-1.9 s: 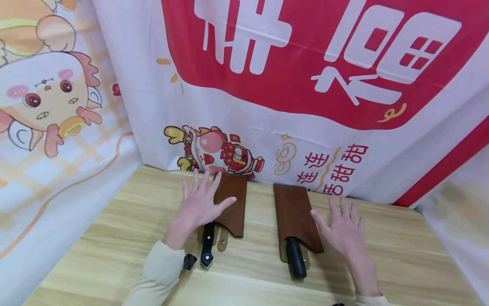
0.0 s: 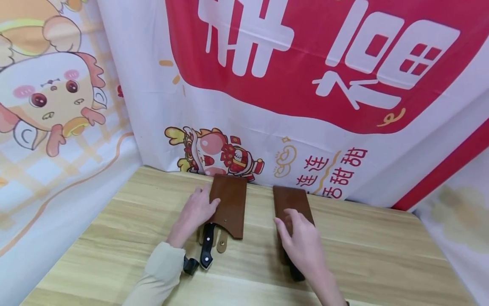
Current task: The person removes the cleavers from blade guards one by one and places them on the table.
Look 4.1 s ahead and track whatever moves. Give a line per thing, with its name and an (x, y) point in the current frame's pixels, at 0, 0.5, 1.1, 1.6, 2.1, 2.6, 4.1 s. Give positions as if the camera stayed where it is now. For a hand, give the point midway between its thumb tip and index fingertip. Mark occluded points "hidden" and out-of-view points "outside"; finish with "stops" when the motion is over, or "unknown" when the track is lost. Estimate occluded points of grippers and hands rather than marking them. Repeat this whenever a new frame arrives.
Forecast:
brown leather blade guard: (229, 204) (229, 204) (229, 205) (236, 207) (240, 209) (244, 209) (234, 179)
cleaver with riveted black handle: (208, 240) (208, 240) (207, 240) (231, 247) (241, 247) (244, 248) (256, 219)
left hand: (210, 191) (212, 193) (211, 195) (216, 201) (221, 200) (223, 201) (217, 182)
right hand: (275, 216) (264, 223) (260, 228) (247, 242) (238, 261) (240, 260) (260, 228)

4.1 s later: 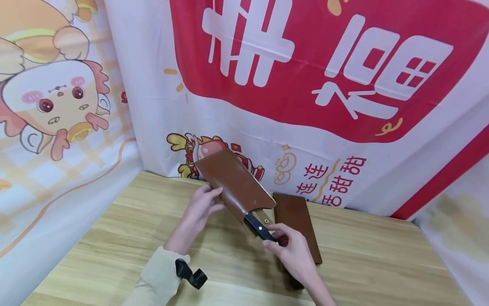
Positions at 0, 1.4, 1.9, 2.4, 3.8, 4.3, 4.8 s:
brown leather blade guard: (235, 184) (249, 190) (250, 190) (249, 189) (235, 183) (226, 179) (222, 176)
cleaver with riveted black handle: (256, 225) (293, 211) (293, 214) (293, 214) (294, 208) (291, 200) (294, 198)
left hand: (218, 188) (236, 197) (239, 199) (236, 196) (223, 189) (217, 185) (211, 183)
right hand: (260, 234) (313, 208) (304, 215) (303, 215) (316, 210) (322, 207) (330, 205)

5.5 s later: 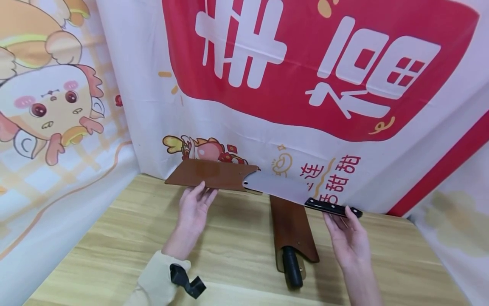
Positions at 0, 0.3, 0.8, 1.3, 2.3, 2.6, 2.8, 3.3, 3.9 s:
brown leather blade guard: (211, 176) (208, 175) (206, 174) (219, 181) (208, 188) (212, 192) (215, 195) (221, 200) (230, 200)
cleaver with riveted black handle: (294, 193) (297, 192) (300, 191) (292, 191) (256, 196) (251, 197) (249, 199) (250, 203) (261, 198)
left hand: (199, 181) (197, 181) (195, 181) (204, 183) (192, 177) (196, 177) (199, 178) (209, 180) (215, 183)
right hand: (339, 203) (343, 204) (348, 205) (340, 206) (300, 218) (288, 228) (283, 233) (274, 242) (277, 243)

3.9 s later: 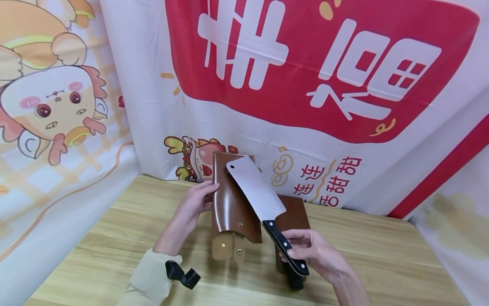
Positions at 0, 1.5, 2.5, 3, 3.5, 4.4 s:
brown leather blade guard: (231, 201) (222, 198) (214, 204) (209, 209) (211, 214) (210, 217)
cleaver with riveted black handle: (262, 200) (273, 202) (262, 216) (255, 221) (253, 226) (248, 227)
left hand: (216, 184) (207, 182) (202, 186) (200, 192) (201, 195) (197, 202)
right hand: (279, 245) (274, 245) (256, 246) (249, 251) (246, 253) (240, 252)

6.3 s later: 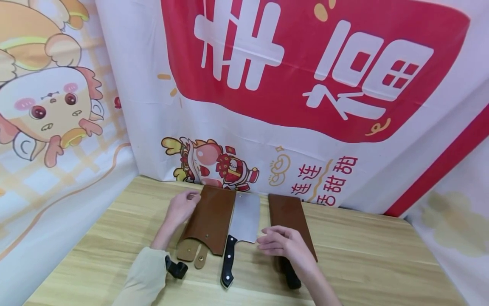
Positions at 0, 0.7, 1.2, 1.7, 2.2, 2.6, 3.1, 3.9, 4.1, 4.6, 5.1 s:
left hand: (196, 194) (216, 194) (233, 203) (247, 214) (254, 219) (254, 217) (255, 217) (263, 225) (265, 227) (270, 232) (271, 234)
right hand: (259, 230) (281, 222) (294, 221) (300, 222) (299, 226) (296, 230) (293, 234) (287, 245) (288, 247) (287, 258) (286, 260)

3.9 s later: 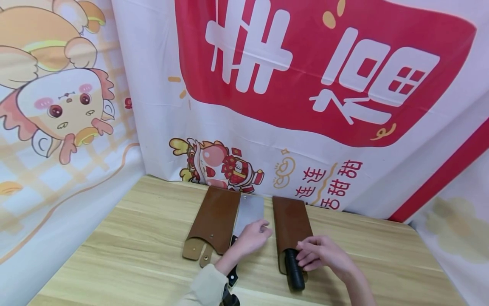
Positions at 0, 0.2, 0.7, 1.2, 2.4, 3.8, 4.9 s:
brown leather blade guard: (293, 226) (293, 226) (293, 226) (293, 226) (294, 223) (268, 209) (263, 202)
cleaver with round black handle: (294, 269) (294, 269) (294, 269) (294, 270) (295, 264) (292, 247) (302, 225)
left hand: (267, 226) (270, 229) (275, 234) (275, 235) (275, 227) (249, 202) (246, 204)
right hand: (292, 246) (293, 248) (292, 260) (290, 261) (290, 264) (283, 244) (304, 220)

